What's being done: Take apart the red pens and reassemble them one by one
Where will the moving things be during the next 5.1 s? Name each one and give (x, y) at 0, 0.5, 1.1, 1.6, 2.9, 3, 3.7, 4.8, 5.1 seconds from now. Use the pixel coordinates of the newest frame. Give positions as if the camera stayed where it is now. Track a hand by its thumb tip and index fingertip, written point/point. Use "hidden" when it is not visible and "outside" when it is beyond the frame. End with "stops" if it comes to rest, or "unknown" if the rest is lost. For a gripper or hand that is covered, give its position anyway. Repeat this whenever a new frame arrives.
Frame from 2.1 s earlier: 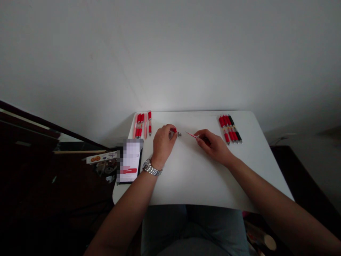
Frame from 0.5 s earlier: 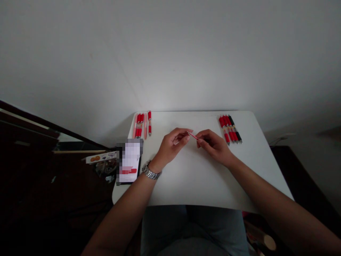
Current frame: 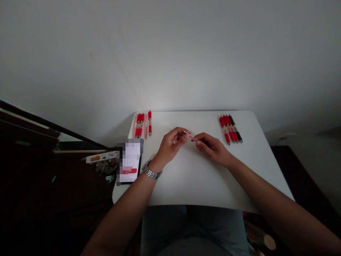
small metal pen spring: (186, 133) (186, 133) hidden hidden hidden hidden (186, 131) (172, 129) (169, 129)
left hand: (190, 136)/(191, 134) (190, 138)/(196, 134) (191, 136)/(194, 135) (189, 134)/(192, 132) (191, 136)/(192, 133) (190, 136)/(191, 133) (183, 131)/(185, 128) (169, 128)/(171, 124) (170, 131)/(172, 125)
right hand: (197, 143)/(194, 143) (198, 141)/(193, 149) (195, 144)/(193, 147) (196, 143)/(196, 141) (198, 140)/(193, 140) (198, 141)/(193, 140) (197, 142)/(199, 138) stops

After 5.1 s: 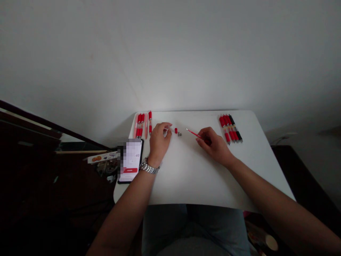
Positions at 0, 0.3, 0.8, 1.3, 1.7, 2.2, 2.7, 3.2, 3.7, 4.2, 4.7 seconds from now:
red ink refill: (196, 135) (196, 135) (196, 135) (196, 135) (196, 136) (196, 136) (196, 135) (193, 136) (190, 136) (181, 130) (165, 124)
left hand: (170, 131)/(172, 125) (170, 131)/(172, 125) (171, 131)/(170, 126) (171, 132)/(172, 124) (172, 132)/(171, 125) (170, 128)/(170, 124) (178, 128)/(178, 126) (190, 140)/(191, 134) (190, 139)/(189, 137) (179, 128)/(177, 128) (163, 121)/(163, 123)

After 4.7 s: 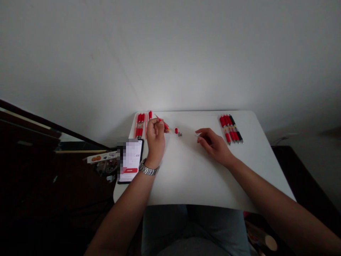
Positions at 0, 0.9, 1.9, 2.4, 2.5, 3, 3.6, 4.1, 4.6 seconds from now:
red ink refill: (165, 124) (169, 128) (171, 128) stops
left hand: (163, 121)/(163, 123) (168, 130)/(172, 126) (168, 132)/(171, 128) (167, 129)/(169, 124) (167, 127)/(170, 123) (188, 139)/(192, 133) (187, 138)/(190, 135) (187, 137)/(189, 134) (188, 138)/(191, 131)
right hand: (199, 140)/(197, 134) (199, 139)/(198, 135) (199, 139)/(198, 135) (199, 139)/(197, 134) (198, 139)/(196, 135) (196, 141)/(196, 137) (199, 137)/(198, 134) (202, 135)/(198, 132) (205, 134)/(201, 130)

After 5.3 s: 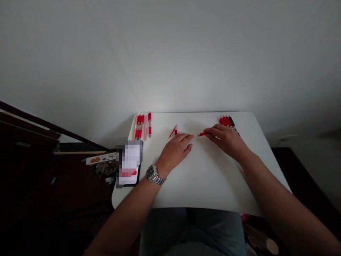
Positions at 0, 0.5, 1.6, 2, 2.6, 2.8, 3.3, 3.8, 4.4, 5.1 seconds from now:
red pen push button: hidden hidden (195, 135) (194, 136) (192, 137) (191, 137) (189, 138) (187, 136) (188, 140) (186, 138)
left hand: (192, 145)/(194, 137) (193, 148)/(195, 138) (193, 148)/(196, 141) (194, 148)/(196, 142) (194, 148)/(195, 142) (194, 148)/(195, 141) (192, 146)/(191, 144) (192, 146)/(192, 139) (188, 140)/(186, 142) (168, 130)/(169, 133)

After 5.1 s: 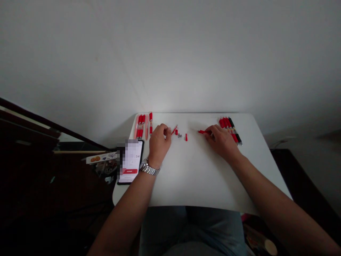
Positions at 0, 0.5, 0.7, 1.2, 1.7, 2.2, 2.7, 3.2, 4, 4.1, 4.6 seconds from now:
left hand: (169, 129)/(169, 132) (168, 129)/(169, 132) (167, 129)/(169, 133) (167, 129)/(169, 132) (168, 128)/(169, 131) (177, 131)/(176, 129) (186, 136)/(186, 129) (190, 137)/(190, 131) (191, 139)/(191, 137) (191, 139)/(192, 138) (187, 134)/(188, 133)
right hand: (205, 134)/(205, 134) (203, 134)/(204, 133) (201, 134)/(207, 139) (202, 134)/(208, 141) (199, 134)/(200, 130) (201, 133)/(201, 132) stops

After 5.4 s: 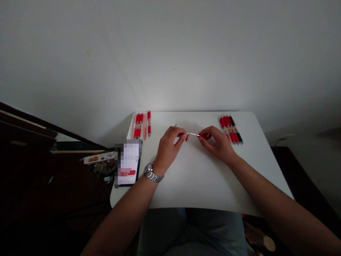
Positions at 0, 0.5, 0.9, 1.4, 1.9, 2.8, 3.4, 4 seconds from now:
right hand: (200, 138)/(200, 137) (199, 139)/(197, 137) (199, 140)/(197, 137) (202, 135)/(201, 132) (205, 132)/(206, 130) stops

